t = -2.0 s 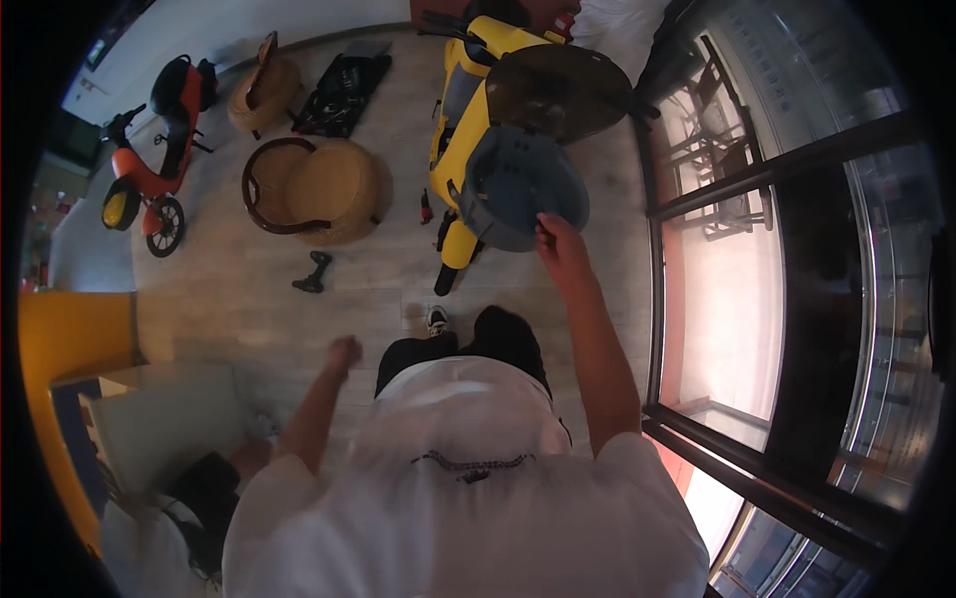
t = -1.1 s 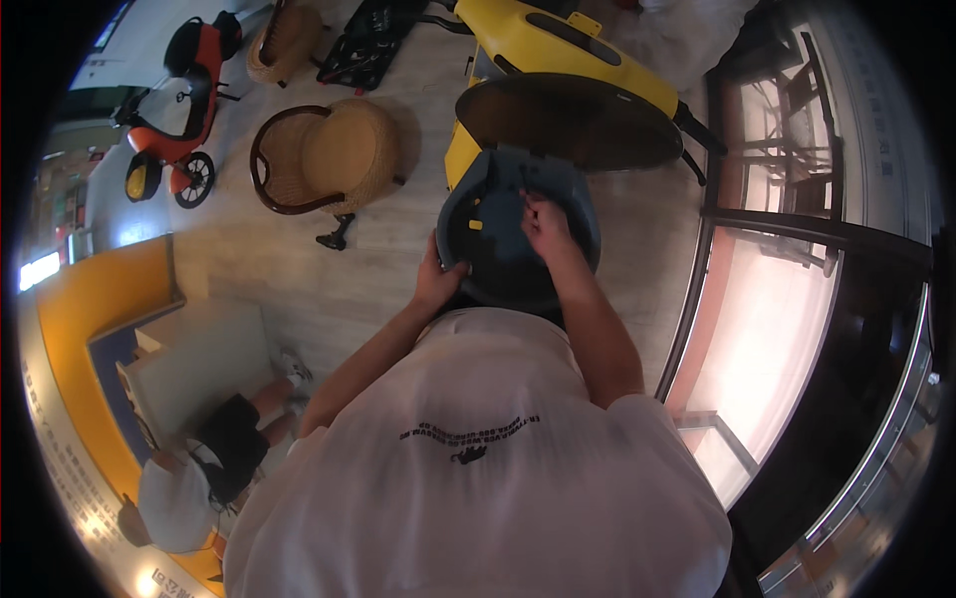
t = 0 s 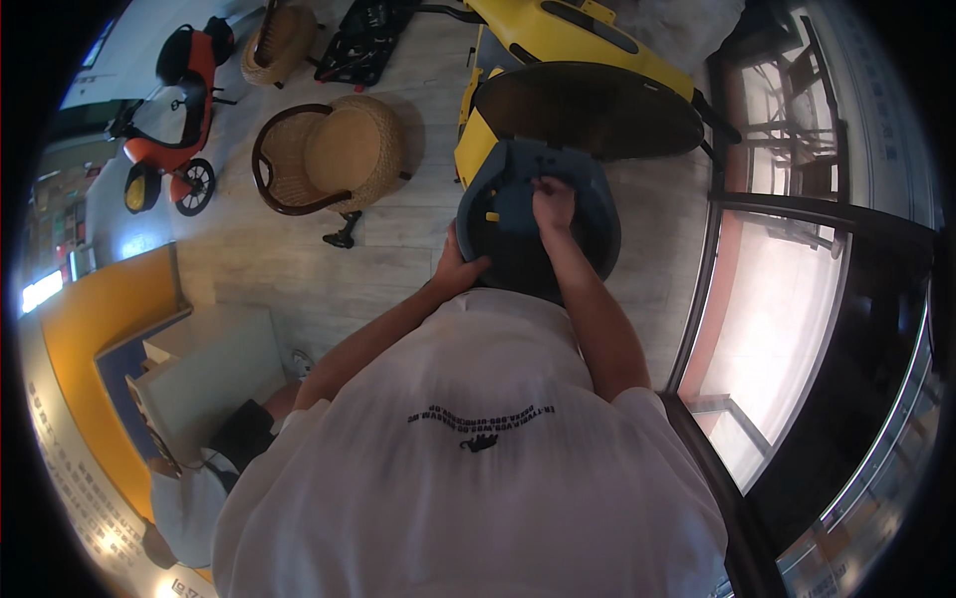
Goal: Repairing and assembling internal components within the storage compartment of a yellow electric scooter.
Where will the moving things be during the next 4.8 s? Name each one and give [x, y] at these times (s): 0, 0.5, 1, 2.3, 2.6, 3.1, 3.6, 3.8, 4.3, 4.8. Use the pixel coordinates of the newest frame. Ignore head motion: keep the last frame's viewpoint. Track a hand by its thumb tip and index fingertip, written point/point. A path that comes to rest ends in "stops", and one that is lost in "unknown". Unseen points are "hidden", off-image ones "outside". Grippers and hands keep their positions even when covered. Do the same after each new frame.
black L-shaped hex key: [538, 184] [536, 189] [534, 205] [535, 173] [536, 172] [544, 166] [551, 184] [554, 186] [550, 182] [551, 178]
left hand: [484, 261]/[466, 219] [463, 232]/[446, 203] [508, 206]/[519, 198] [522, 228]/[509, 181] [530, 228]/[511, 183] [568, 193]/[569, 185] [541, 169]/[560, 176] [541, 170]/[558, 177] [538, 169]/[553, 174] [535, 172]/[549, 171]
right hand: [537, 179]/[534, 179] [541, 181]/[531, 179] [551, 203]/[534, 206] [531, 169]/[528, 173] [533, 165]/[530, 172] [544, 162]/[549, 167] [567, 182]/[560, 185] [561, 175]/[557, 178] [566, 170]/[554, 176] [568, 164]/[559, 176]

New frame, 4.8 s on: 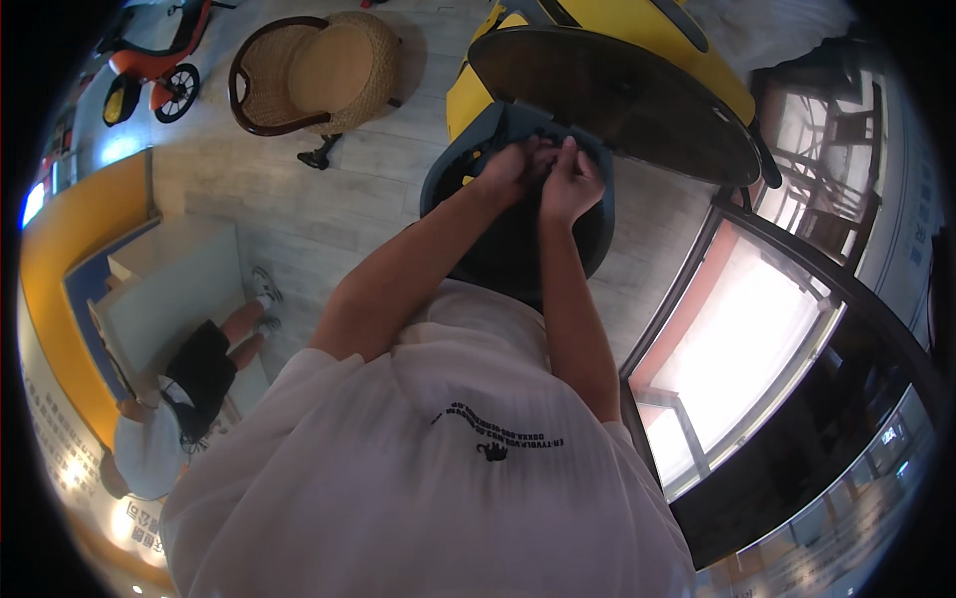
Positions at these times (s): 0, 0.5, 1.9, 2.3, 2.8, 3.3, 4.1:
black L-shaped hex key: [550, 151] hidden [503, 312] [360, 356] [314, 310] [315, 179] [338, 155]
left hand: [533, 137]/[549, 141] [533, 135]/[552, 133] [464, 337]/[467, 304] [352, 368]/[348, 362] [311, 320]/[309, 305] [321, 184]/[315, 187] [333, 158]/[333, 153]
right hand: [573, 143]/[560, 152] [527, 125]/[528, 130] [537, 277]/[524, 286] [372, 338]/[372, 341] [318, 303]/[317, 301] [400, 134]/[404, 134] [458, 101]/[462, 110]

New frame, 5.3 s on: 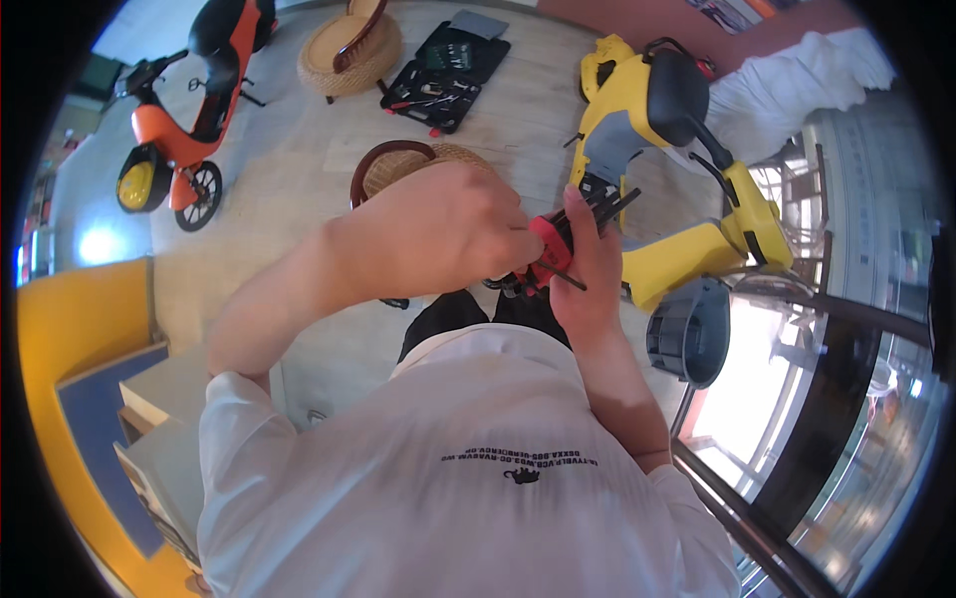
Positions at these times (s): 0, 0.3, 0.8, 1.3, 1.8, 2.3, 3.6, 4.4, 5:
black L-shaped hex key: [562, 275] [558, 330] [573, 310] [641, 349] [654, 334] hidden hidden hidden hidden
hex key set in red holder: [556, 242] [565, 304] [613, 326] [669, 320] [693, 326] [688, 322] [658, 309] [646, 308] [655, 314]
left hand: [500, 263]/[520, 243] [510, 321]/[538, 308] [573, 322]/[583, 302] [622, 354]/[624, 342] [632, 339]/[624, 341] [638, 315]/[633, 313] [624, 347]/[640, 324] [599, 329]/[627, 320] [611, 327]/[632, 310]
right hand: [575, 199]/[566, 214] [598, 267]/[565, 268] [639, 300]/[616, 297] [689, 300]/[678, 295] [717, 316]/[704, 310] [714, 308]/[704, 301] [680, 280]/[659, 281] [661, 278]/[635, 277] [662, 277]/[634, 278]

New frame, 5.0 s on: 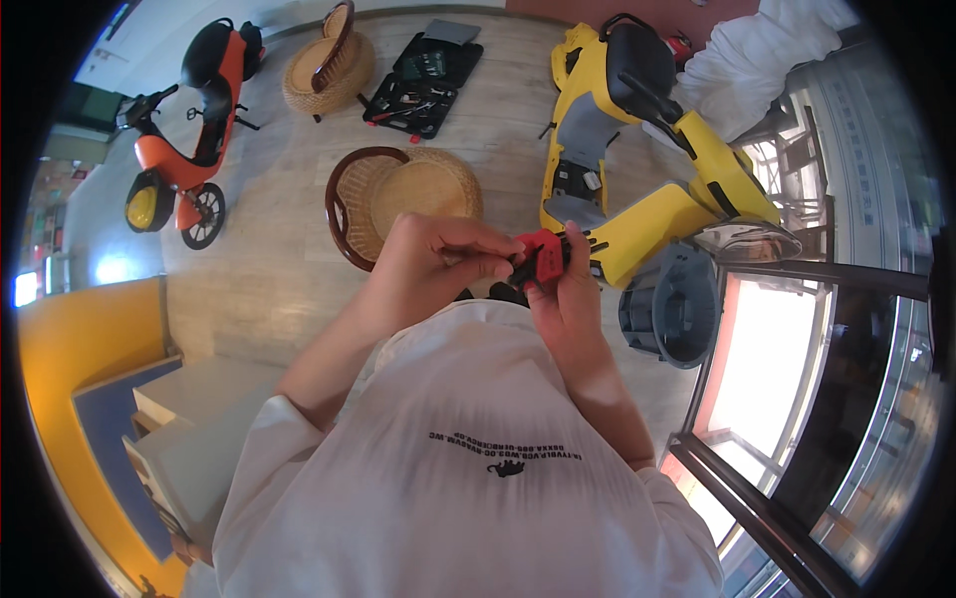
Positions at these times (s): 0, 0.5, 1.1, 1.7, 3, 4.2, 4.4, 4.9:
hex key set in red holder: [544, 256] [532, 263] [530, 261] [509, 269] [467, 247] [458, 215] [444, 223] [452, 265]
black L-shaped hex key: hidden hidden hidden hidden [445, 272] [295, 280] [342, 265] [355, 320]
left hand: [494, 274]/[513, 252] [507, 284]/[527, 246] [482, 260]/[484, 230] [479, 284]/[471, 281] [456, 280]/[442, 275] [289, 279]/[298, 291] [326, 264]/[342, 268] [348, 309]/[358, 311]
right hand: [576, 226]/[547, 231] [573, 229]/[555, 237] [559, 236]/[557, 234] [541, 244]/[541, 244] [500, 220]/[504, 226] [475, 195]/[468, 196] [458, 203]/[451, 203] [457, 242]/[453, 249]

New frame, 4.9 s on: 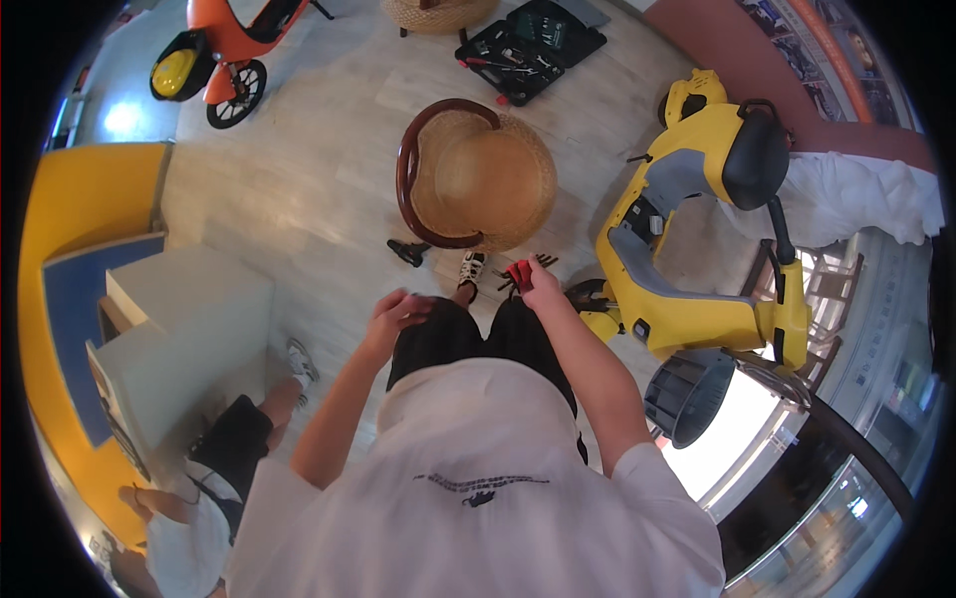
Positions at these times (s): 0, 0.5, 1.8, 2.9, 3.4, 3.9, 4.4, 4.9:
hex key set in red holder: [521, 275] [482, 207] stops
black L-shaped hex key: [415, 314] [376, 342] [671, 470] [692, 368] stops
left hand: [411, 300]/[421, 305] [359, 336]/[364, 339] [659, 471]/[660, 464] [695, 351]/[693, 357] stops
right hand: [532, 251]/[525, 256] [516, 256]/[517, 261] [680, 481]/[679, 476] [701, 371]/[696, 367] stops

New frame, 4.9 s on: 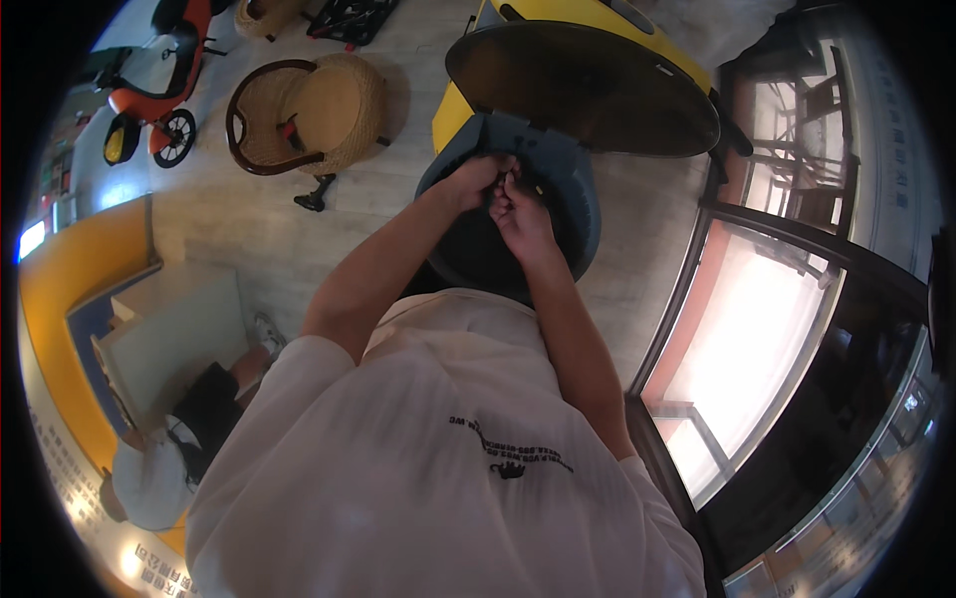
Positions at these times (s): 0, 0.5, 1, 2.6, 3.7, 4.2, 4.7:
black L-shaped hex key: [506, 178] [504, 180] [511, 182] [520, 189] [513, 148] hidden hidden
left hand: [512, 161]/[518, 169] [512, 163]/[518, 172] [516, 164]/[523, 174] [515, 171]/[519, 177] [507, 137]/[504, 132] [544, 177]/[543, 152] [550, 178]/[550, 152]
right hand: [511, 177]/[510, 174] [510, 181]/[504, 184] [507, 184]/[507, 195] [526, 195]/[522, 195] [521, 149]/[518, 146] [529, 158]/[522, 155] [528, 164]/[521, 158]

